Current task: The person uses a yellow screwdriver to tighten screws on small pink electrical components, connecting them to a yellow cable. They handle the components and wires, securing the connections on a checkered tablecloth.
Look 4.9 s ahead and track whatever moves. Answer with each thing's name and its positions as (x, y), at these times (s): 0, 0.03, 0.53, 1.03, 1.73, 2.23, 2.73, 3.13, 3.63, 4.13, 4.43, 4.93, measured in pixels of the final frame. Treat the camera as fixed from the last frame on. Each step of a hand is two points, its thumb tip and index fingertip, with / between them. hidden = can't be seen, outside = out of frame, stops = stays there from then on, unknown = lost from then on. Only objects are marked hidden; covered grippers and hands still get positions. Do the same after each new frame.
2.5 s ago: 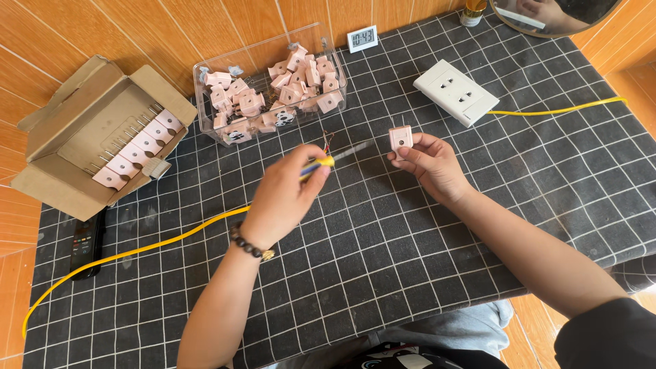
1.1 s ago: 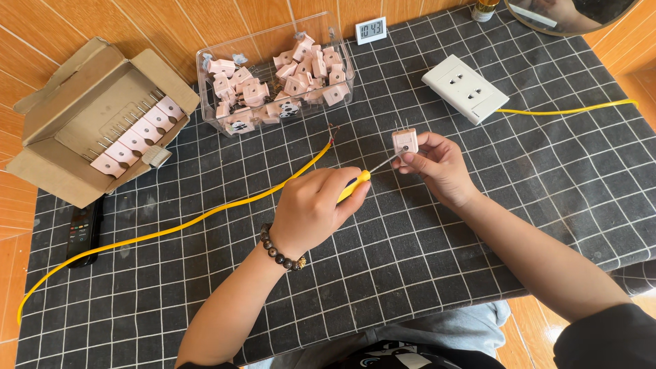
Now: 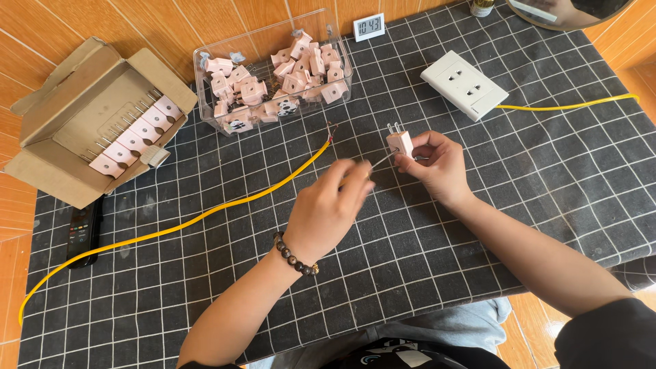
pink two-pin plug: (400, 145) (400, 144) (400, 144) (400, 144) (403, 143) (403, 143) (417, 135) (408, 139) (384, 168) (148, 103) (134, 93) (135, 77)
left hand: (371, 183)/(364, 165) (374, 185)/(361, 160) (364, 179)/(369, 166) (364, 178)/(376, 170) (364, 179)/(356, 159) (362, 180)/(370, 175) (363, 180)/(368, 171) (353, 177)/(369, 161) (382, 182)/(379, 165) (152, 99)/(144, 96) (146, 86)/(128, 73) (142, 78)/(126, 68)
right hand: (392, 159)/(404, 149) (393, 159)/(404, 149) (391, 160)/(403, 149) (393, 158)/(404, 148) (395, 158)/(405, 148) (397, 159)/(406, 148) (409, 147)/(426, 136) (403, 153)/(415, 140) (380, 183)/(386, 162) (371, 201)/(366, 188) (372, 199)/(368, 195) (372, 199)/(367, 199)

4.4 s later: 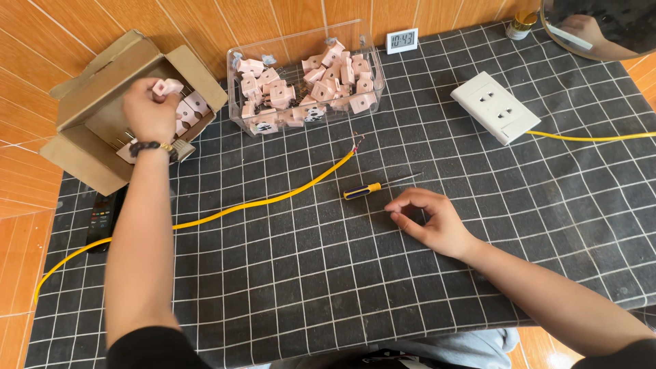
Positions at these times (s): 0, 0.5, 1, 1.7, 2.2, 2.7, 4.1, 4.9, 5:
yellow screwdriver: (379, 186) (379, 186) (379, 186) (379, 186) (378, 186) (364, 178) (364, 189) stops
pink two-pin plug: (168, 88) (170, 72) (175, 75) stops
pink plug body: hidden hidden hidden (367, 170) (413, 171) (428, 163) (421, 169) stops
left hand: (179, 82)/(164, 68) (176, 73)/(162, 62) (250, 74)/(258, 68) (372, 142)/(372, 126) (359, 196)/(364, 178) (357, 185)/(352, 172) (352, 194)/(359, 184) (354, 190)/(357, 172) (353, 186)/(359, 172)
right hand: (392, 214)/(388, 210) (392, 214)/(387, 213) (391, 218)/(386, 217) (396, 214)/(388, 171) (414, 185)/(402, 160) (442, 170)/(415, 152) (420, 183)/(416, 159) stops

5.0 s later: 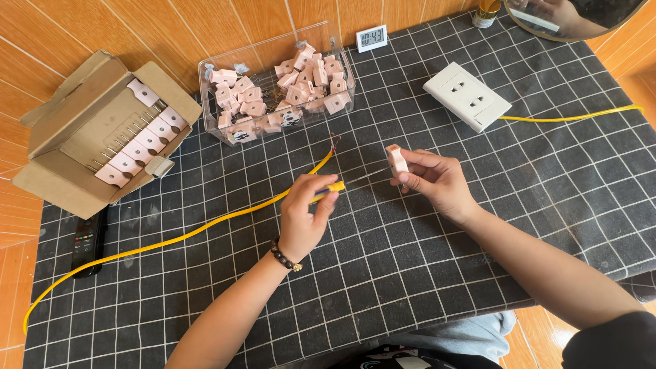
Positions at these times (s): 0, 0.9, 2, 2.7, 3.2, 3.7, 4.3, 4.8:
left hand: (332, 187)/(336, 173) (325, 186)/(334, 180) (332, 188)/(336, 175) (326, 183)/(335, 189) (323, 182)/(333, 185) (345, 197)/(350, 183) (348, 197)/(352, 186) (341, 193)/(346, 183)
right hand: (397, 178)/(394, 150) (394, 181)/(391, 152) (393, 178)/(391, 151) (391, 179)/(390, 154) (395, 173)/(392, 152) (394, 169)/(401, 146) (391, 171)/(402, 145) (409, 156)/(388, 151)

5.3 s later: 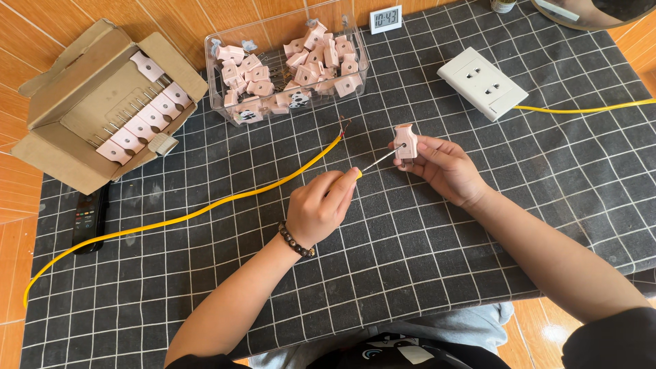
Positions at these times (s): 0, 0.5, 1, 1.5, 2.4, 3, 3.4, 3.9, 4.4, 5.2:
yellow screwdriver: (359, 173) (354, 170) (346, 168) (347, 172) (351, 165) (352, 166) (352, 167) (354, 168) (356, 170) (357, 172)
pink plug body: (406, 142) (407, 142) (402, 150) (403, 148) (411, 141) (416, 140) (435, 133) (446, 124) stops
left hand: (349, 180)/(360, 168) (343, 177)/(354, 167) (332, 164)/(339, 160) (331, 168)/(341, 170) (345, 172)/(343, 157) (346, 172)/(348, 161) (347, 173)/(348, 161) (347, 174)/(349, 163) stops
right hand: (420, 146)/(399, 137) (414, 149)/(407, 132) (405, 160)/(401, 140) (404, 159)/(401, 137) (407, 147)/(410, 128) (426, 138)/(413, 128) (449, 116)/(437, 114) (441, 129)/(444, 111) (414, 161)/(414, 155) (417, 171)/(409, 163)

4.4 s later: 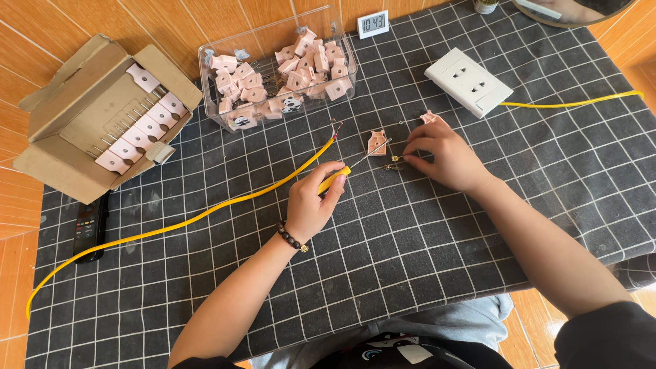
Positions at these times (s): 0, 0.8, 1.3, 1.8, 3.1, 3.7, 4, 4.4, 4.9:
left hand: (342, 176)/(344, 164) (343, 178)/(345, 166) (343, 177)/(344, 166) (343, 180)/(345, 168) (342, 180)/(350, 172) (335, 173)/(345, 168) (342, 174)/(347, 165) (340, 174)/(343, 168) (331, 169)/(341, 175)

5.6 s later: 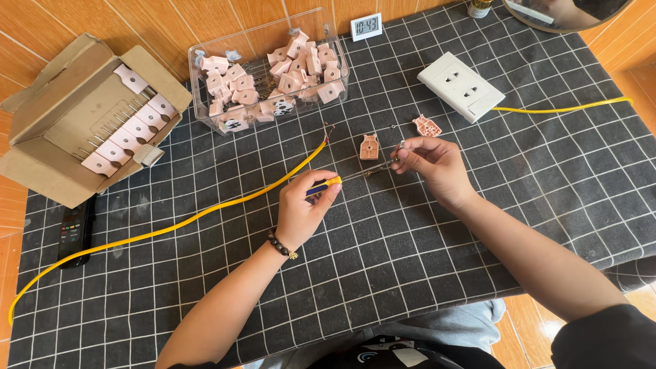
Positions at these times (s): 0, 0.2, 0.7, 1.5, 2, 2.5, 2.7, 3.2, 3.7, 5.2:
small metal plug pin: (373, 171) (373, 171) (373, 171) (373, 171) (373, 171) (373, 171) (373, 171) (373, 171) (375, 188) (394, 155)
left hand: (340, 184)/(336, 176) (340, 183)/(337, 176) (338, 185)/(338, 177) (336, 185)/(337, 179) (338, 184)/(336, 170) (323, 174)/(329, 171) (326, 176)/(331, 173) (326, 177)/(331, 174) (324, 175)/(329, 173) (336, 185)/(336, 177)
right hand: (400, 151)/(399, 149) (396, 156)/(396, 153) (398, 155)/(398, 152) (398, 157)/(397, 152) (399, 157)/(398, 152) (398, 163)/(394, 156) (399, 159)/(395, 148) (390, 172)/(390, 168) (377, 185)/(372, 181) (397, 156)/(393, 149)

